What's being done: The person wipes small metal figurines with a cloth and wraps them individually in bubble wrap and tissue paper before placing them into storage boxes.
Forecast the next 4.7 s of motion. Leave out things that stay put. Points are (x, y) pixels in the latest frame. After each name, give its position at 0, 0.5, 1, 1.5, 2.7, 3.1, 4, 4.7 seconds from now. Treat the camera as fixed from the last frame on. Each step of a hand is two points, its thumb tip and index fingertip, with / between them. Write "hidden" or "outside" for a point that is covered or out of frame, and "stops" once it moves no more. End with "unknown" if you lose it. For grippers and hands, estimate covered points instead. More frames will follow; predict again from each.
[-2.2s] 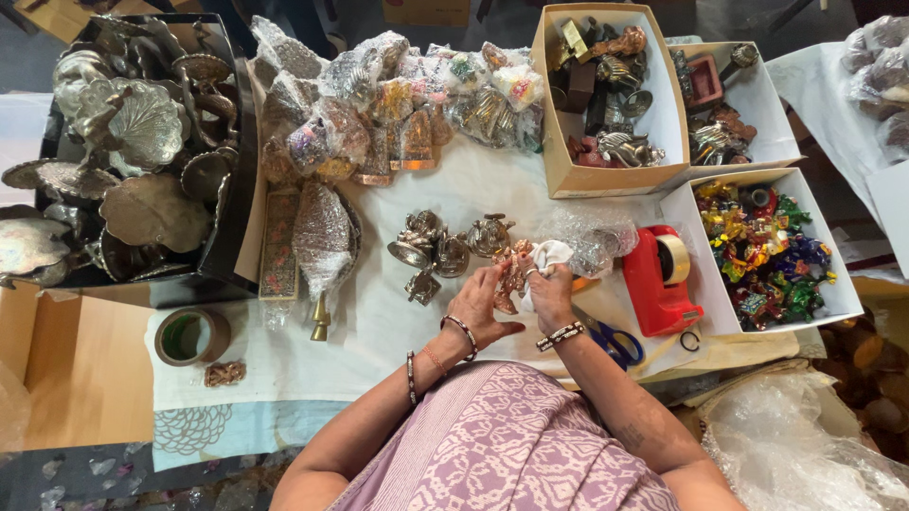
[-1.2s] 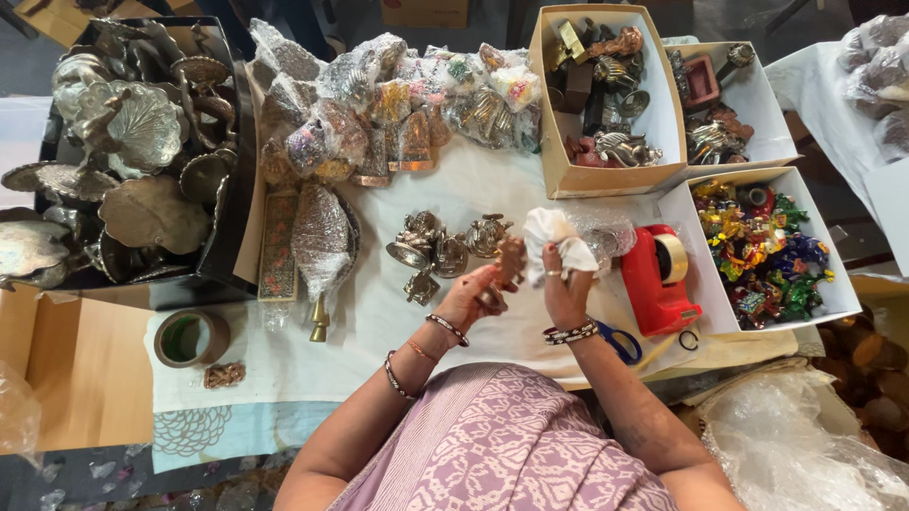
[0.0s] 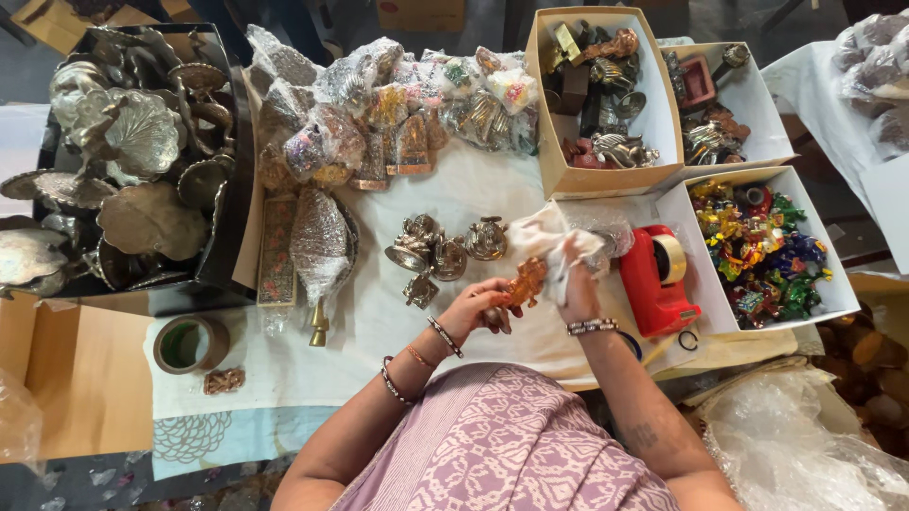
copper figurine: (520, 288) (515, 275) (510, 274) (509, 299) (499, 292) (496, 292) (500, 264) (511, 284)
white wiping cloth: (551, 244) (552, 260) (582, 244) (526, 255) (523, 265) (534, 279) (565, 249) (549, 263)
left hand: (503, 294)/(517, 290) (515, 306)/(490, 254) (503, 285)/(491, 265) (505, 294)/(489, 273) (496, 287)/(482, 266) (489, 283)/(474, 266) (475, 262)/(488, 267) (518, 299)/(517, 304)
right hand: (565, 243)/(553, 245) (541, 254)/(540, 257) (575, 243)/(571, 259) (535, 260)/(529, 265) (512, 279)/(504, 276) (520, 279)/(508, 277) (572, 245)/(552, 241) (531, 266)/(527, 272)

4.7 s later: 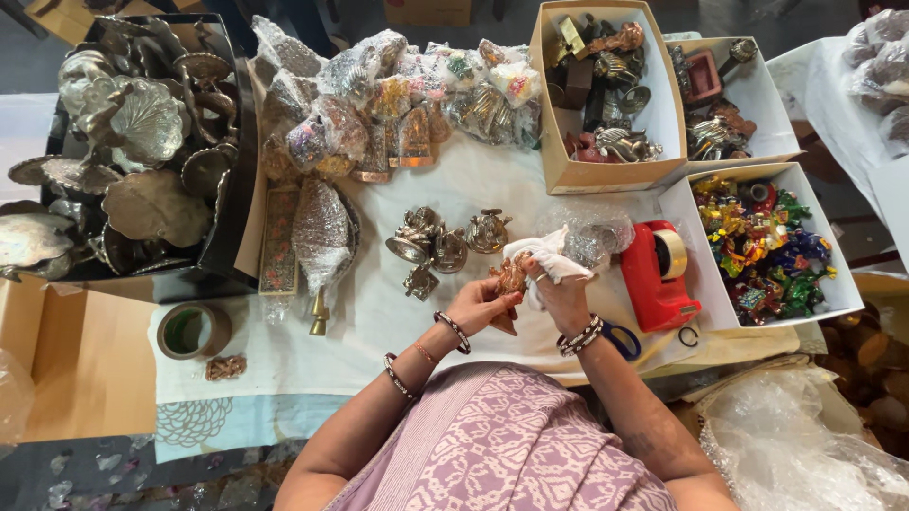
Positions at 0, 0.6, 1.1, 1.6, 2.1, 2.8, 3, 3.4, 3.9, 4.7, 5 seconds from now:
copper figurine: (510, 280) (521, 321) (543, 287) (554, 292) (547, 311) (517, 302) (505, 289) (510, 295) (498, 333) (509, 317) (512, 316)
white wiping cloth: (548, 260) (519, 269) (588, 247) (584, 261) (555, 254) (538, 245) (549, 280) (538, 301) (504, 290) (540, 327) (545, 323)
left hand: (516, 295)/(516, 300) (526, 312)/(527, 314) (550, 303)/(545, 299) (556, 310)/(551, 309) (549, 317)/(547, 316) (512, 322)/(516, 314) (511, 312)/(508, 297) (503, 319)/(503, 301) (497, 326)/(507, 326) (503, 323)/(494, 311) (505, 334)/(499, 307)
right hand: (530, 262)/(526, 268) (518, 273)/(519, 256) (586, 255)/(578, 270) (575, 276)/(569, 272) (547, 261)/(549, 257) (536, 247)/(535, 252) (541, 266)/(533, 273) (518, 291)/(513, 288) (506, 309)/(507, 290) (525, 311)/(517, 310) (526, 306)/(535, 317)

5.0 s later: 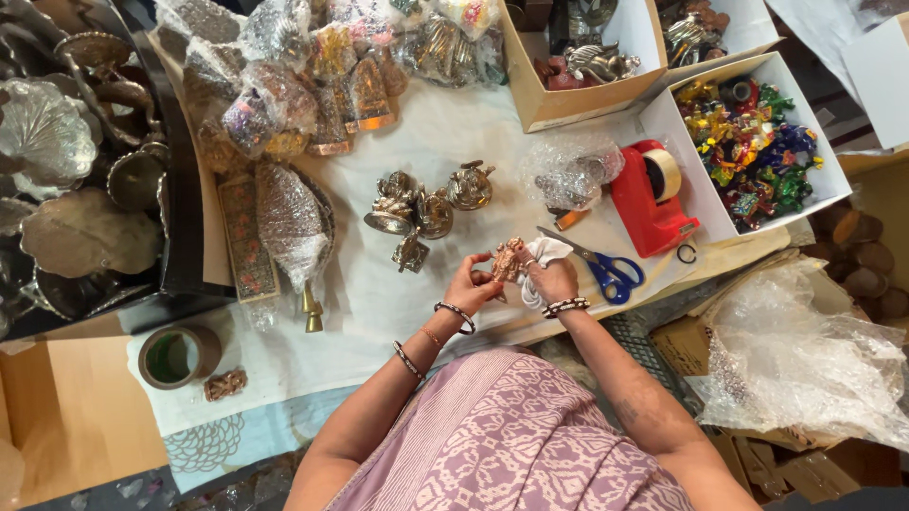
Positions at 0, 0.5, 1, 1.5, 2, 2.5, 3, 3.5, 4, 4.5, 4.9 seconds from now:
copper figurine: (506, 263) (482, 249) (477, 239) stops
white wiping cloth: (541, 265) (515, 275) (544, 258) stops
small bubble wrap sheet: (571, 172) (571, 172) (571, 172) (519, 218) (546, 186) (573, 194) (544, 116) stops
round-based silver figurine: (470, 186) (470, 186) (470, 186) (470, 186) (470, 186) (470, 186) (475, 181) (493, 132) (496, 101) (501, 90) (501, 90)
round-based silver figurine: (433, 213) (433, 213) (433, 213) (433, 213) (433, 213) (433, 213) (433, 213) (433, 213) (433, 213) (442, 210) (457, 153)
left hand: (501, 283)/(490, 255) (474, 264)/(472, 252) (447, 279)/(440, 269) (441, 268)/(434, 258) (447, 270)/(437, 259) (450, 269)/(439, 259) stops
right hand: (519, 251)/(528, 260) (503, 279)/(515, 270) (542, 196)/(569, 160) (538, 227)/(532, 216) (547, 169)/(548, 157) (559, 204)/(553, 183) (480, 184)/(468, 146) (496, 134)/(490, 111) (503, 91)/(493, 68) (454, 199)/(432, 199) (461, 128)/(459, 131)

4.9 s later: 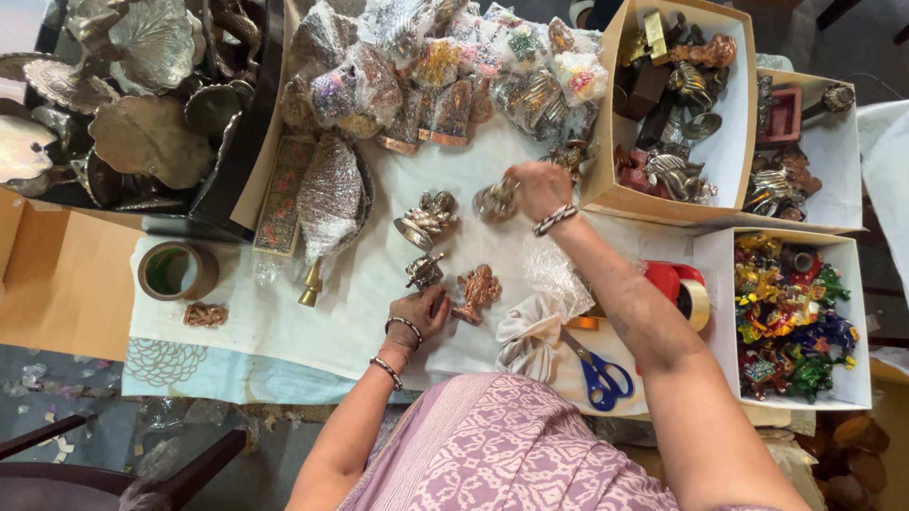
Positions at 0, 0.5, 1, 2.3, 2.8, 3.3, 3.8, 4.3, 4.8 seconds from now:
round-based silver figurine: (496, 200) (512, 150) stops
larger round-based silver figurine: (425, 220) (425, 220) (426, 219) (442, 239) (462, 177) (459, 161) stops
small square-based silver figurine: (423, 271) (423, 271) (423, 271) (423, 271) (423, 271) (423, 271) (471, 221) (539, 195) (525, 201)
right hand: (509, 179)/(506, 181) (522, 128)/(524, 123) (452, 205)/(429, 184) (461, 248)/(470, 227) (479, 168)/(473, 149) (432, 212)/(437, 182) (473, 219)/(478, 206) (545, 194)/(557, 174) (458, 328)/(459, 310)

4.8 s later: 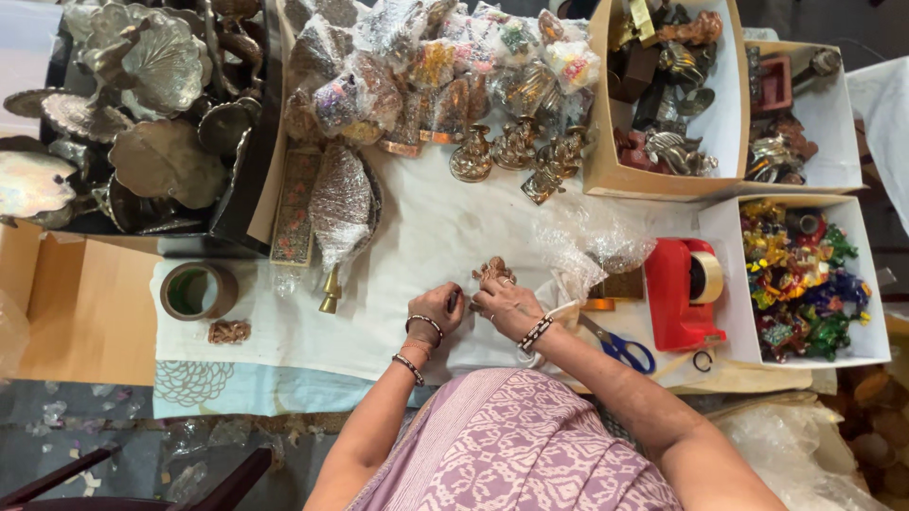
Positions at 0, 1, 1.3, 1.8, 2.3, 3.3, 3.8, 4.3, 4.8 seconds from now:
copper figurine: (494, 277) (486, 264) (462, 283) (487, 240) (497, 173) (497, 178) stops
small bubble wrap sheet: (589, 248) (589, 248) (589, 248) (589, 248) (589, 248) (589, 248) (589, 248) (594, 258) (594, 269)
left hand: (460, 296)/(458, 294) (453, 299)/(453, 295) (459, 290)/(451, 274) (497, 237)/(492, 227) (503, 172)/(501, 160) (487, 176)/(491, 152) (458, 293)/(457, 253) (457, 291)/(457, 254) (474, 298)/(473, 276)
right hand: (478, 319)/(477, 301) (496, 279)/(497, 256) (474, 303)/(482, 280) (490, 316)/(506, 279) (491, 314)/(505, 283) (492, 313)/(506, 284) (492, 316)/(506, 285) (590, 267)/(592, 260) (575, 270)/(580, 266)

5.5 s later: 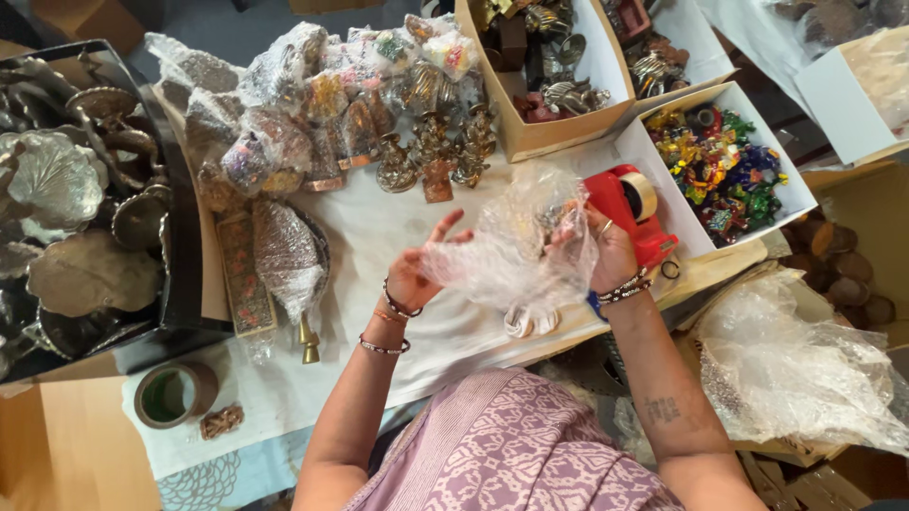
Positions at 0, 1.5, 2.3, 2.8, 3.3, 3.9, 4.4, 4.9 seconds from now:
small bubble wrap sheet: (514, 244) (511, 262) (541, 249) (560, 262) (605, 210) (645, 193) (668, 160) (684, 180)
left hand: (453, 252)/(455, 212) (491, 210)/(497, 201) (503, 172)/(505, 171) (500, 203)/(502, 205) (526, 144)/(529, 137) (546, 142)/(554, 111) (524, 124)/(522, 103) (399, 214)/(397, 207)
right hand: (592, 211)/(574, 213) (575, 229)/(569, 217) (599, 216)/(593, 223) (656, 203)/(646, 197) (722, 196)/(737, 190) (742, 173)/(746, 155) (754, 117)/(755, 86) (759, 145)/(761, 132)

